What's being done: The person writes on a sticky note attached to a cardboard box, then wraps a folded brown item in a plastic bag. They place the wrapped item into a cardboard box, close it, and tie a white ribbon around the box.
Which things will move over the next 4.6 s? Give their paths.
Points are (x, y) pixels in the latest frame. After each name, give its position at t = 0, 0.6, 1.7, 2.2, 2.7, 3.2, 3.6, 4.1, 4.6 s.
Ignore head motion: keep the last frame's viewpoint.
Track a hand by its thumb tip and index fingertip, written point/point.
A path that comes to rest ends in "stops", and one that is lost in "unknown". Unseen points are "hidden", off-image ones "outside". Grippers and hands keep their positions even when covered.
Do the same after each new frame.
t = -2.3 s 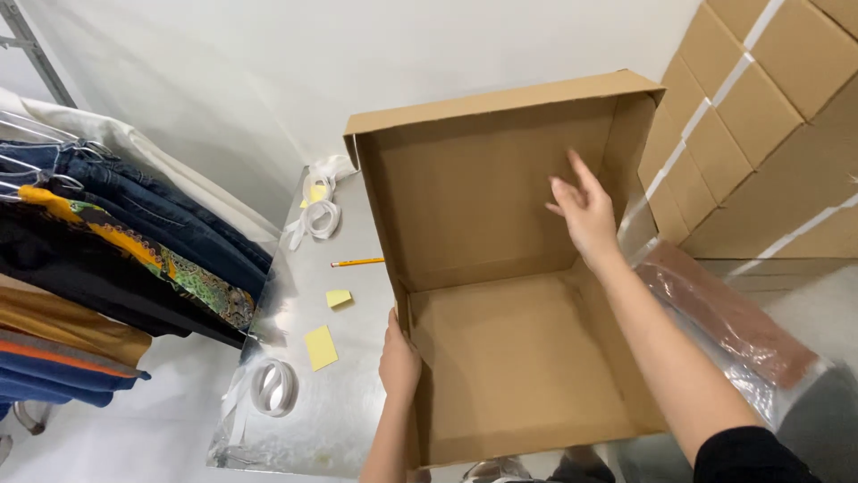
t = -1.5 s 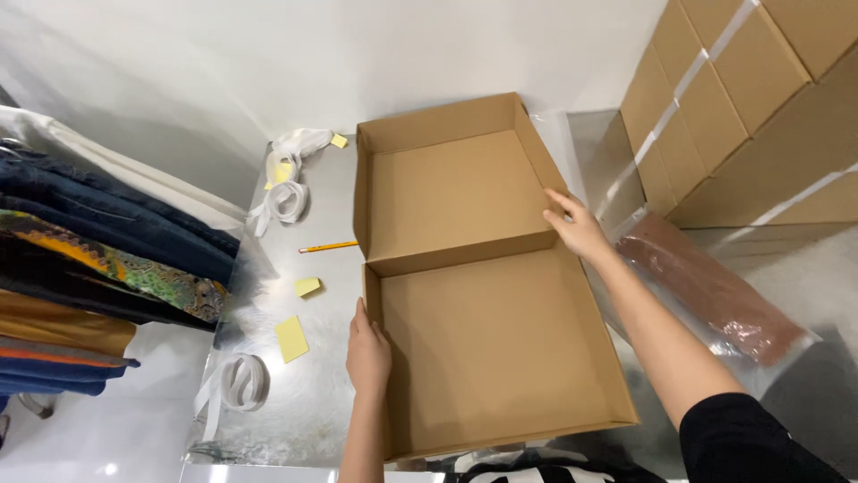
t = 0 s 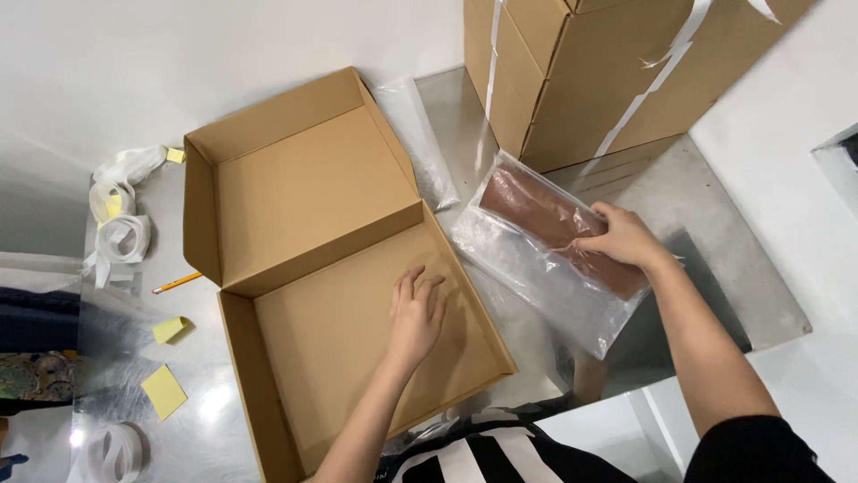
brown cardboard mailer box: (335, 262) (335, 262) (357, 263) (363, 254) (354, 257) (336, 268) (334, 306) (371, 350) (367, 390)
folded brown item in clear plastic bag: (552, 248) (441, 292) (384, 330) (383, 326) (383, 326) (383, 326) (383, 326) hidden hidden
left hand: (442, 300)/(442, 280) (237, 319)/(296, 285) (271, 415)/(267, 406) (250, 395)/(234, 363) (250, 394)/(237, 364) (244, 399)/(234, 368) (172, 414)/(136, 386) (267, 472)/(229, 444) outside
right hand: (570, 251)/(583, 226) (499, 270)/(473, 245) (369, 296)/(371, 274) (386, 143)/(389, 133) (381, 149)/(392, 131) (402, 219)/(411, 192) (423, 279)/(417, 238) (502, 351)/(493, 327) outside/(517, 453)

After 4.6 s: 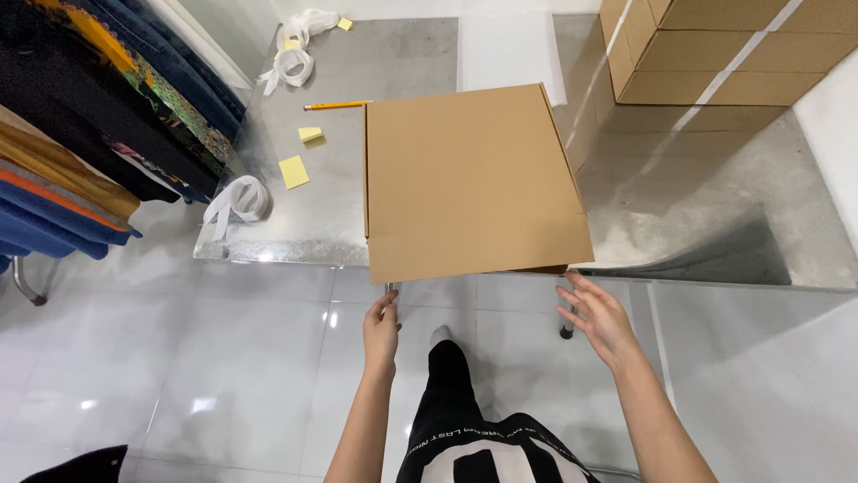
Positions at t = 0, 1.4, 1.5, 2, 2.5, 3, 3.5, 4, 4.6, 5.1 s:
brown cardboard mailer box: (472, 184) (473, 206) (481, 204) (484, 133) (470, 71) (466, 49) (462, 50) (472, 76) (470, 172) (468, 179)
left hand: (393, 305)/(396, 293) (377, 248)/(368, 253) (365, 243)/(369, 258) (299, 147)/(333, 136) (291, 78)/(318, 57) (291, 50)/(314, 31) (271, 11)/(319, 15) (283, 84)/(304, 63) (338, 121)/(351, 130) (444, 169)/(434, 148)
right hand: (577, 293)/(574, 276) (571, 235)/(583, 224) (603, 220)/(591, 211) (668, 126)/(633, 109) (577, 89)/(602, 59) (567, 53)/outside (584, 27)/outside (607, 59)/(626, 28) (565, 144)/(558, 148) (471, 174)/(482, 150)

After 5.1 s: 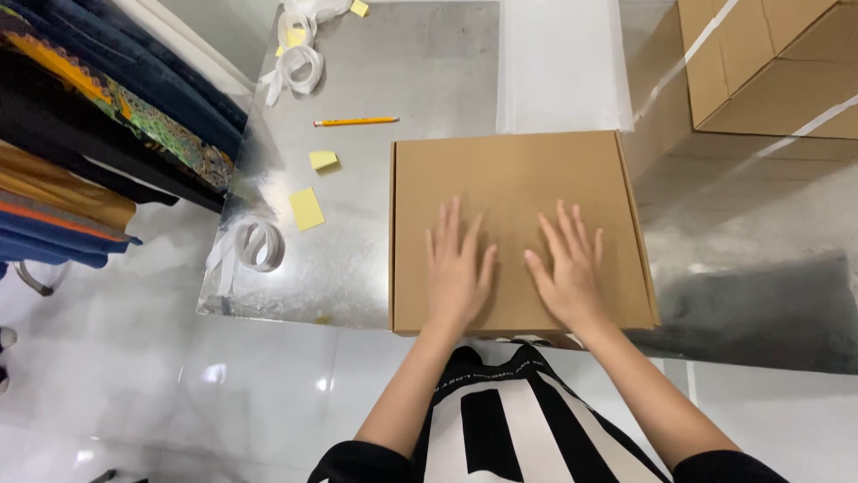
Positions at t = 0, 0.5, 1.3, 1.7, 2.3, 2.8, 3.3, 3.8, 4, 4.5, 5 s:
white ribbon: (253, 247) (253, 247) (244, 275) (394, 439) outside outside outside outside outside outside outside
left hand: (494, 247)/(482, 216) (466, 255)/(465, 239) (298, 268)/(309, 271) (351, 383)/(365, 419) outside outside outside outside outside outside outside
right hand: (527, 251)/(540, 217) (491, 272)/(491, 240) (490, 256)/(489, 230) (505, 378)/(486, 347) outside outside outside outside outside outside outside

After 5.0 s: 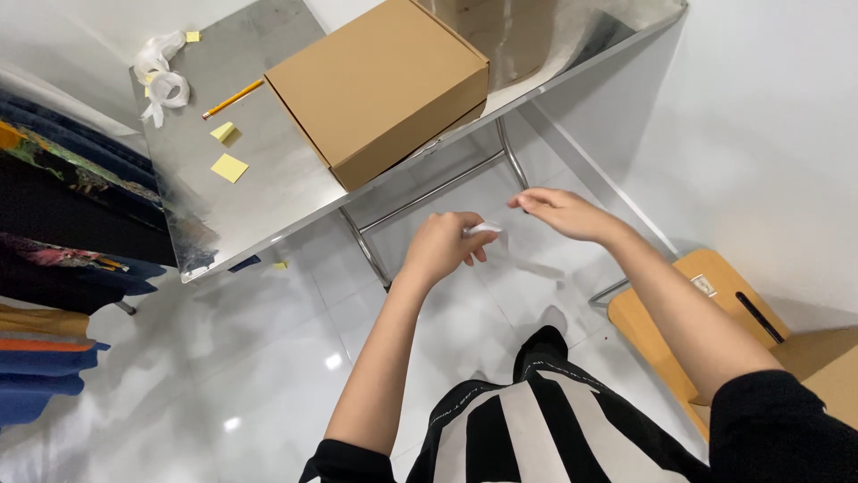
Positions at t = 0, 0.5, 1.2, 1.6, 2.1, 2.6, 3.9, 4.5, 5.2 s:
white ribbon: (493, 241) (475, 257) (453, 227) (465, 231) (504, 267) (501, 231) (423, 229) (413, 228) (414, 202)
left hand: (492, 240)/(489, 245) (474, 252)/(469, 250) (371, 204)/(381, 184) (359, 243)/(370, 244) (493, 226)/(503, 214) (465, 269)/(471, 274) (421, 218)/(413, 192) (296, 216)/(301, 215) (271, 234)/(250, 226)
right hand: (517, 196)/(509, 203) (469, 225)/(478, 241) (524, 233)/(520, 232) (532, 214)/(529, 211) (510, 252)/(503, 252) (545, 185)/(541, 183) (431, 253)/(429, 239) (531, 191)/(527, 184) (545, 172)/(545, 175)

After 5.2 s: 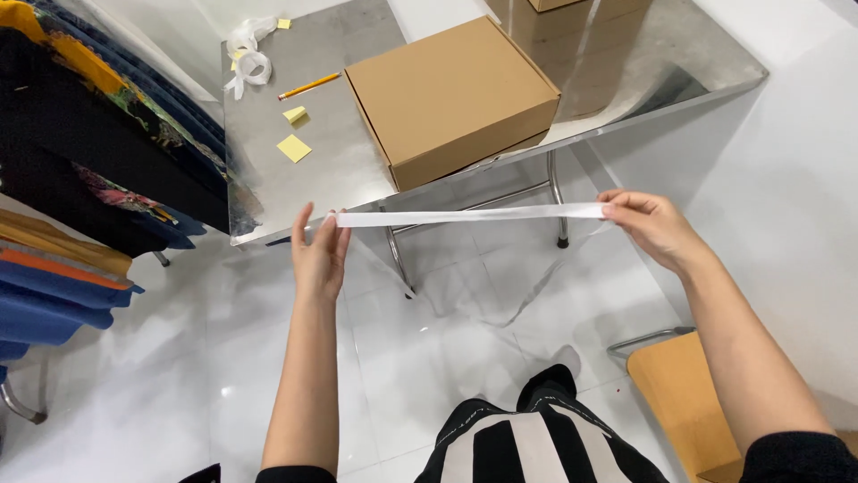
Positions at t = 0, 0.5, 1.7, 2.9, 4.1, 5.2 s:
brown cardboard mailer box: (452, 102) (452, 102) (452, 102) (455, 97) (474, 50) outside
white ribbon: (469, 215) (512, 204) (479, 136) (453, 100) (448, 36) (386, 126)
left hand: (330, 218)/(311, 207) (390, 261)/(390, 268) (358, 169)/(355, 184) (363, 126)/(369, 137) (348, 79)/(355, 91) (369, 104)/(376, 107)
right hand: (604, 211)/(603, 213) (627, 146)/(631, 157) (586, 91)/(588, 98) (533, 71)/(532, 79) (547, 16)/(558, 25) (568, 65)/(564, 70)

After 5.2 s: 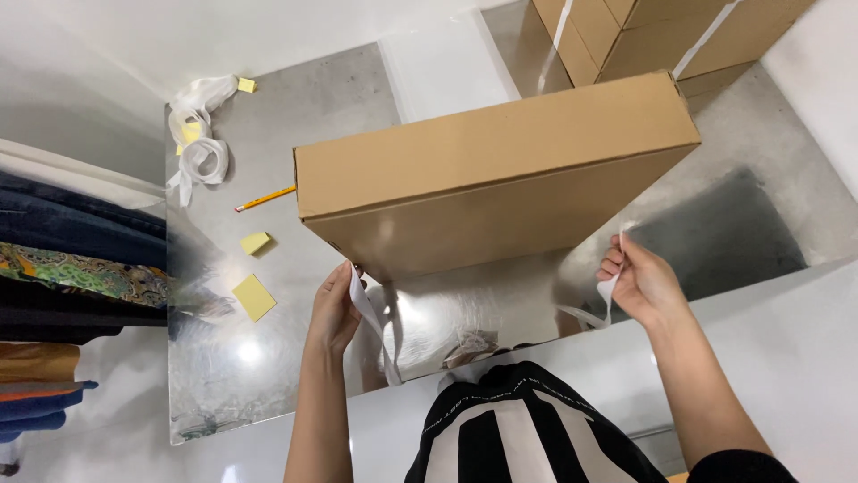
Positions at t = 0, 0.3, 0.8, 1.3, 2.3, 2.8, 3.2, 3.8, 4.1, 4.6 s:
white ribbon: (369, 306) (401, 307) (484, 272) (496, 264) (501, 284) (493, 274) (477, 271) (464, 275) (467, 272) (488, 263)
left hand: (348, 265)/(357, 266) (389, 285)/(390, 277) (473, 264)/(487, 266) (506, 253)/(503, 288) (489, 293)/(504, 275) (452, 304)/(473, 300) (428, 299)/(449, 294) (417, 298)/(435, 299) (418, 305)/(437, 303) (436, 293)/(452, 290)
right hand: (619, 234)/(612, 240) (550, 264)/(540, 263) (503, 262)/(502, 267) (503, 262)/(500, 268) (518, 292)/(514, 284) (521, 269)/(515, 268) (502, 266)/(497, 270) (508, 287)/(503, 291) (510, 272)/(512, 278) (536, 255)/(537, 258)

